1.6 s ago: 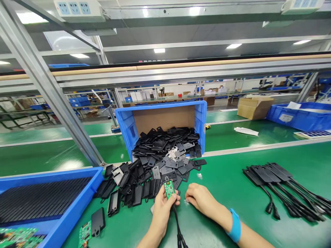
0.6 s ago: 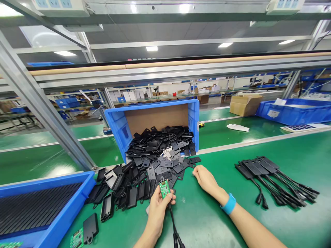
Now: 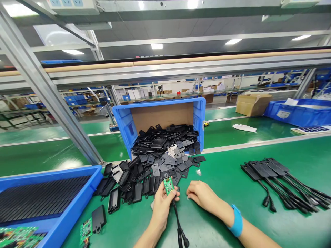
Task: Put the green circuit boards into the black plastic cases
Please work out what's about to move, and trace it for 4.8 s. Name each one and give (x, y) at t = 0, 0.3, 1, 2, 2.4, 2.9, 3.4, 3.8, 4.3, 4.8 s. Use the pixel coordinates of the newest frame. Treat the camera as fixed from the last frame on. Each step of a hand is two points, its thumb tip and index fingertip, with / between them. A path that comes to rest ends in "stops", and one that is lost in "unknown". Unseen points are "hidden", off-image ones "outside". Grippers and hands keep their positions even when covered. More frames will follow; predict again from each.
green circuit board in a black case with cable: (169, 185) (168, 185) (168, 185) (168, 185) (169, 185) (168, 185) (176, 189) (180, 190) (182, 195) (183, 186)
black plastic case lid: (199, 159) (199, 159) (199, 159) (199, 159) (199, 159) (199, 159) (196, 158) (191, 172) (182, 192) (185, 183)
left hand: (177, 188)/(173, 181) (177, 188)/(173, 179) (177, 188)/(173, 179) (177, 188)/(173, 180) (177, 188)/(173, 181) (177, 188)/(173, 180) (186, 197)/(181, 186) (188, 199)/(185, 190) (194, 206)/(190, 192) (192, 203)/(186, 184)
right hand: (189, 194)/(189, 199) (188, 195)/(187, 198) (188, 194)/(188, 198) (192, 184)/(190, 186) (186, 197)/(188, 200) (196, 177)/(195, 180) (202, 162)/(195, 156) (192, 166)/(191, 166) (183, 186)/(186, 183) (182, 190)/(181, 180)

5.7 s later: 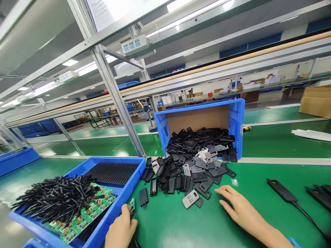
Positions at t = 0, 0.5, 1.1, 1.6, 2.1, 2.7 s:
green circuit board with cable: (131, 205) (213, 187) (216, 187) (208, 193) (208, 196) (207, 197)
black plastic case shell: hidden hidden (212, 192) (207, 194) (207, 197) (206, 198)
left hand: (130, 217)/(131, 212) (182, 186)/(182, 183) (210, 193)/(205, 180) (212, 197)/(208, 185) (208, 189)/(207, 188) (207, 191)/(205, 189)
right hand: (221, 200)/(213, 193) (216, 194)/(208, 190) (227, 191)/(216, 179) (222, 200)/(213, 191) (219, 204)/(212, 195) (214, 206)/(223, 219)

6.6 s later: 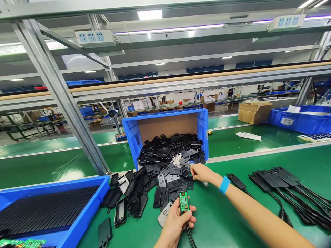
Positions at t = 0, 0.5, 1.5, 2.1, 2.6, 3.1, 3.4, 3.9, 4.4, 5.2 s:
green circuit board with cable: (184, 202) (188, 205) (204, 183) (240, 182) stops
black plastic case shell: (184, 203) (188, 205) (204, 183) hidden hidden hidden hidden hidden hidden hidden
black plastic case lid: (190, 172) (190, 203) (204, 183) hidden hidden hidden hidden hidden hidden hidden
panel of green circuit boards with cables: hidden hidden hidden hidden outside outside (84, 174) (186, 193) (188, 203) (188, 202)
left hand: (194, 209)/(189, 199) (201, 221)/(194, 202) (204, 226)/(189, 192) (182, 211)/(183, 191) (56, 233)/(56, 224) outside (74, 202)/(73, 196) (177, 189)/(181, 194) (183, 198)/(184, 201) (184, 198)/(185, 201)
right hand: (196, 178)/(193, 175) (191, 197)/(188, 191) (207, 189)/(205, 180) (195, 207)/(187, 202) (195, 212)/(188, 206) (194, 208)/(186, 208) (191, 213)/(184, 207) (199, 186)/(199, 192) (195, 192)/(194, 198) (195, 191)/(194, 202)

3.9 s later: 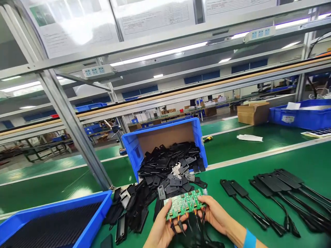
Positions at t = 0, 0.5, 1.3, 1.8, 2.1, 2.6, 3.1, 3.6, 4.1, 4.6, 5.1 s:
panel of green circuit boards with cables: (184, 204) (184, 213) (184, 212) (185, 212) (185, 210) (185, 214) (179, 214) (182, 211) (184, 212) (186, 213) (186, 208)
left hand: (174, 200)/(179, 205) (180, 209)/(182, 213) (180, 209)/(183, 212) (179, 208)/(182, 209) (179, 208)/(183, 210) (187, 219)/(185, 203) (191, 218)/(195, 225) (179, 222)/(178, 199) (187, 216)/(186, 212) (187, 215)/(187, 218) (187, 210)/(188, 214)
right hand: (196, 195)/(196, 201) (191, 202)/(192, 208) (191, 200)/(192, 213) (191, 198)/(187, 204) (192, 198)/(187, 202) (190, 207)/(182, 206) (186, 209)/(180, 208) (190, 203)/(190, 204) (188, 209)/(188, 211) (189, 207)/(190, 210) (189, 203)/(192, 207)

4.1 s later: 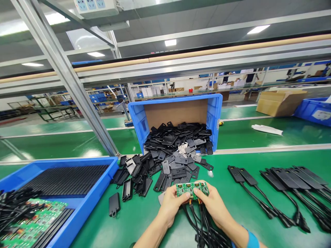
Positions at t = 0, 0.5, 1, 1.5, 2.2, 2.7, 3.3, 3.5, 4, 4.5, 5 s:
panel of green circuit boards with cables: (190, 189) (192, 190) (193, 187) (192, 189) (197, 188) (196, 184) (165, 175) (130, 179) (112, 188) stops
green circuit board with cable: hidden hidden hidden hidden hidden (206, 184) (205, 174) (198, 178) (191, 183) (192, 180) (192, 179)
left hand: (193, 193)/(191, 189) (192, 192)/(191, 194) (193, 188)/(193, 191) (193, 190)/(193, 186) (196, 192)/(197, 193) unknown
right hand: (194, 187)/(193, 188) (196, 186)/(195, 188) (196, 183)/(197, 186) (199, 181)/(192, 183) (194, 186)/(194, 188) (198, 182)/(196, 171) (204, 179)/(201, 183) (202, 181)/(203, 187) (196, 189)/(195, 182) (199, 187)/(195, 181) (201, 185)/(196, 178)

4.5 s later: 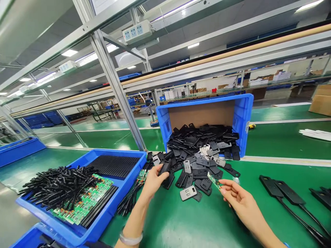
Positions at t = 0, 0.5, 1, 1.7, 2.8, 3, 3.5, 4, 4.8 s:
green circuit board with cable: (214, 181) (214, 180) (208, 186) (206, 189) (208, 192) (211, 198) (211, 198) (211, 197) (210, 190)
black plastic case shell: hidden (208, 189) (207, 187) (205, 189) (208, 192) (211, 198) (211, 198) (210, 197) (210, 190)
right hand: (222, 189)/(218, 183) (224, 188)/(219, 180) (218, 195)/(212, 186) (212, 199)/(217, 211) (213, 196)/(220, 207) (218, 193)/(213, 194) (217, 195)/(215, 198) (218, 190)/(219, 197) (236, 172)/(237, 172)

